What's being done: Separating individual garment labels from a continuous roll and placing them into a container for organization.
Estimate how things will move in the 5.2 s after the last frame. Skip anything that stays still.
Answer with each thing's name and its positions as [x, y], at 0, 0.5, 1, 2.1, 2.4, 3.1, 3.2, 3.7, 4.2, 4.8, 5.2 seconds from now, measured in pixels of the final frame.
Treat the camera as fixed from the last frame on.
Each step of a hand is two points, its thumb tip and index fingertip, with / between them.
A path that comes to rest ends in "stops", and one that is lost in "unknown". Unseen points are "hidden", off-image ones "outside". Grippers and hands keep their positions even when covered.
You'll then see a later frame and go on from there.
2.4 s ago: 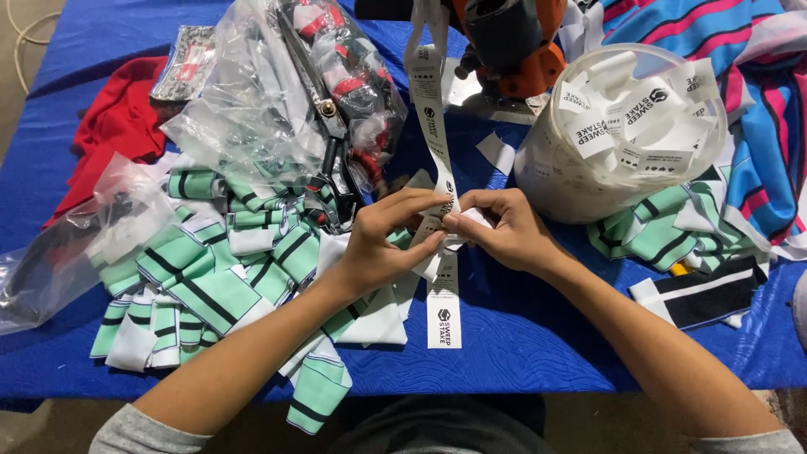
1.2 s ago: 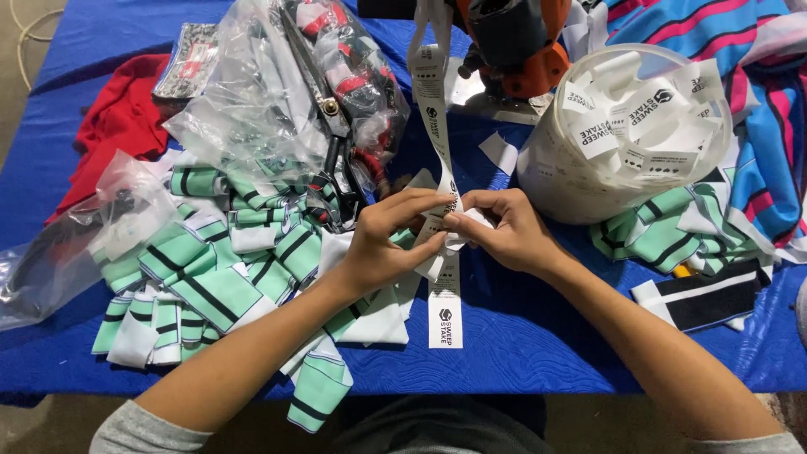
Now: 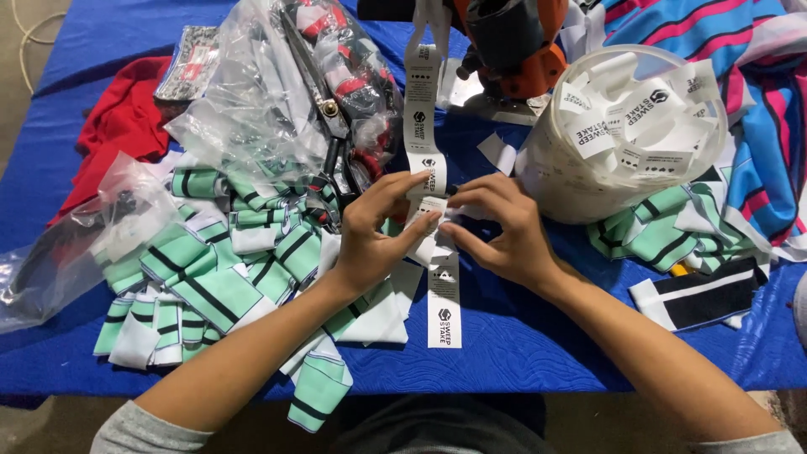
long white printed label ribbon: [420, 136] [428, 133] [424, 136] [449, 115] stops
white printed label piece: [441, 280] [442, 269] [440, 266] [544, 296] [647, 204] [688, 114] [666, 126] [682, 125] [659, 120] [716, 125] [661, 114]
left hand: [440, 215]/[428, 170] [449, 234]/[451, 201] [435, 214]/[439, 210] [545, 260]/[581, 271] [635, 215]/[661, 181] [678, 110]/[670, 97] [686, 183]/[709, 96] [663, 147]/[621, 156] [631, 134]/[619, 129] [679, 106]/[696, 67] [653, 140]/[624, 136]
right hand: [443, 224]/[446, 205] [467, 190]/[470, 188] [442, 233]/[466, 168] [554, 276]/[541, 308] [677, 236]/[594, 236] [691, 108]/[678, 97] [659, 137]/[648, 132] [702, 101]/[708, 94] [651, 118]/[643, 137] [785, 120]/[733, 109] [638, 144]/[635, 131]

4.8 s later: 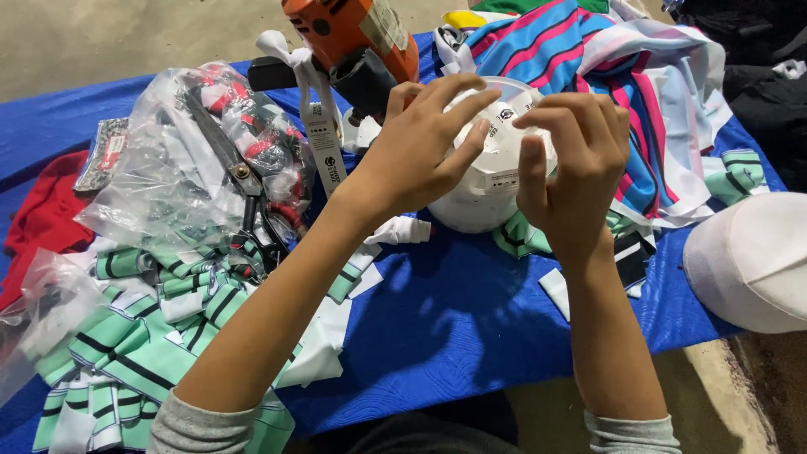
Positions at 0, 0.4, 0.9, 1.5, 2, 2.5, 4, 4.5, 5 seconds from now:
long white printed label ribbon: [329, 158] [329, 158] [329, 158] [324, 167] [332, 174] [323, 190] [317, 177] [315, 178] [324, 177]
white printed label piece: [502, 141] [486, 134] [483, 143] hidden hidden hidden hidden hidden hidden
thread snips wrapped in white cloth: [402, 231] [402, 231] [402, 231] [382, 230] [408, 225] [399, 246] [395, 236] [399, 238] [401, 246]
left hand: [487, 128]/[501, 94] [476, 158]/[471, 155] [466, 137]/[490, 90] [334, 238]/[333, 227] [357, 251]/[362, 244] [333, 231]/[321, 205] [334, 231]/[338, 219] [340, 236]/[343, 222] [352, 249]/[349, 217]
right hand: [530, 133]/[520, 125] [473, 161]/[483, 148] [498, 174]/[487, 129] [382, 248]/[372, 215] [363, 230]/[378, 249] [353, 267]/[363, 269] [370, 213]/[361, 247] [377, 221]/[364, 222] [376, 236]/[362, 232]

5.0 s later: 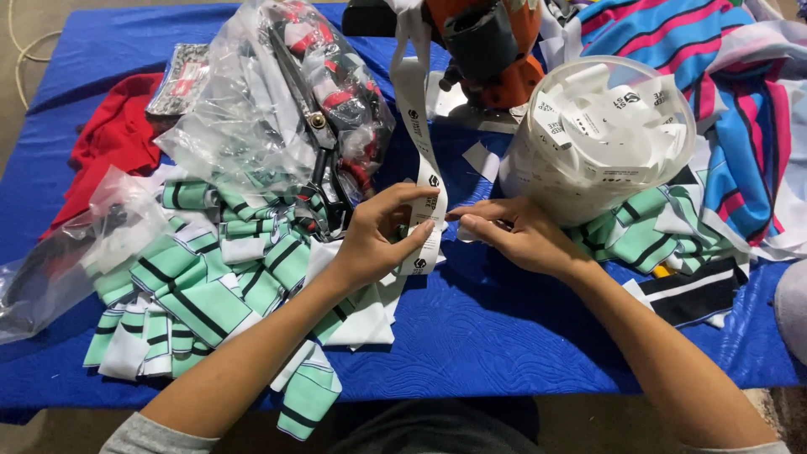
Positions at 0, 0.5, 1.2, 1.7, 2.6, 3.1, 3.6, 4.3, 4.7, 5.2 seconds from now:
left hand: [434, 224]/[439, 189] [440, 234]/[449, 199] [440, 236]/[451, 204] [441, 236]/[451, 204] [442, 238]/[453, 206] stops
right hand: [462, 215]/[443, 207] [457, 227]/[440, 220] [455, 232]/[438, 223] [455, 231]/[439, 225] [447, 233]/[437, 242] [448, 231]/[445, 247] [450, 229]/[442, 241] stops

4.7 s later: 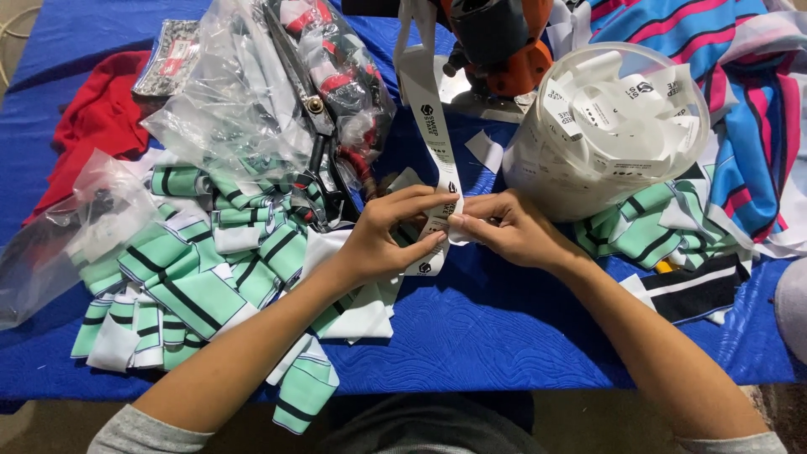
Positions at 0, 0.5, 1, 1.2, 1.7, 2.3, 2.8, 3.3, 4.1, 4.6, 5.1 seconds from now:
long white printed label ribbon: [435, 136] [436, 135] [434, 135] [435, 135] [436, 135] [408, 129] [410, 125] [422, 135] [426, 127] [430, 130] [428, 133]
white printed label piece: hidden hidden hidden hidden hidden [424, 225] [431, 217] [448, 216] [639, 140] [624, 123] [634, 120]
thread snips wrapped in white cloth: [463, 231] [463, 231] [462, 231] [462, 232] [462, 231] [461, 206] [476, 200] stops
left hand: [446, 235]/[458, 195] [446, 236]/[460, 196] [446, 237]/[458, 195] [446, 237]/[459, 195] [446, 237]/[458, 195] [431, 208]/[428, 161] [428, 209]/[427, 159] [442, 222]/[449, 191] [442, 210]/[449, 203] [442, 214]/[440, 180] [442, 218]/[438, 180]
right hand: [452, 223]/[442, 229] [452, 222]/[442, 229] [450, 222]/[443, 235] [449, 222]/[444, 237] [449, 223]/[444, 237] [456, 199]/[450, 176] [439, 228]/[434, 203] [455, 215]/[457, 213] [668, 150]/[658, 139] [590, 177]/[593, 174] [682, 191]/[651, 143]

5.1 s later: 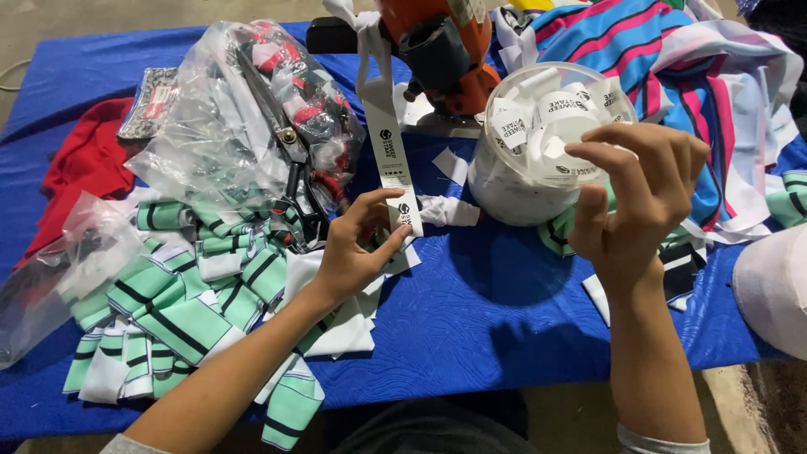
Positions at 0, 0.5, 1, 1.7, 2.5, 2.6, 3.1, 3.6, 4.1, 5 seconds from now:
long white printed label ribbon: [388, 154] [392, 169] [384, 201] [386, 206] [402, 216] [396, 217] [402, 216] [388, 219] [383, 216] [404, 220]
thread snips wrapped in white cloth: [448, 212] [448, 212] [448, 212] [448, 212] [448, 212] [448, 212] [448, 212] [430, 211] [439, 223] [432, 241]
left hand: [409, 229]/[402, 195] [422, 254]/[395, 214] [392, 211]/[374, 185] [391, 216]/[374, 186] [400, 226]/[391, 194] [395, 216]/[380, 182] [412, 246]/[411, 212] [400, 229]/[398, 200] [395, 219]/[394, 192] [409, 246]/[414, 208]
right hand: [592, 188]/[573, 149] [430, 221]/[424, 249] [393, 299]/[410, 308] [398, 282]/[410, 295] [412, 244]/[417, 250] [409, 263]/[419, 269] [420, 233]/[414, 200] [435, 216]/[430, 205] [443, 209]/[420, 211] [424, 238]/[405, 224]

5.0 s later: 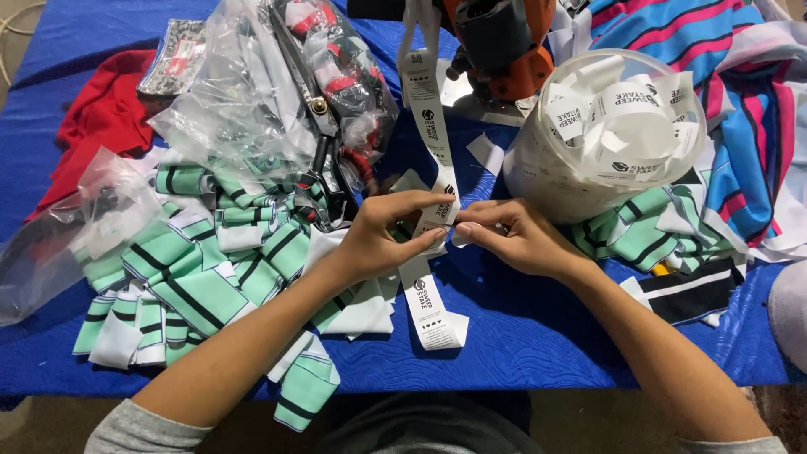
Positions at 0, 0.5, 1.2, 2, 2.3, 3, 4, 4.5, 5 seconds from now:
right hand: [457, 228]/[436, 212] [453, 231]/[435, 216] [456, 228]/[437, 217] [453, 227]/[436, 219] [455, 226]/[438, 217] [450, 225]/[451, 247] [448, 229]/[435, 229] stops

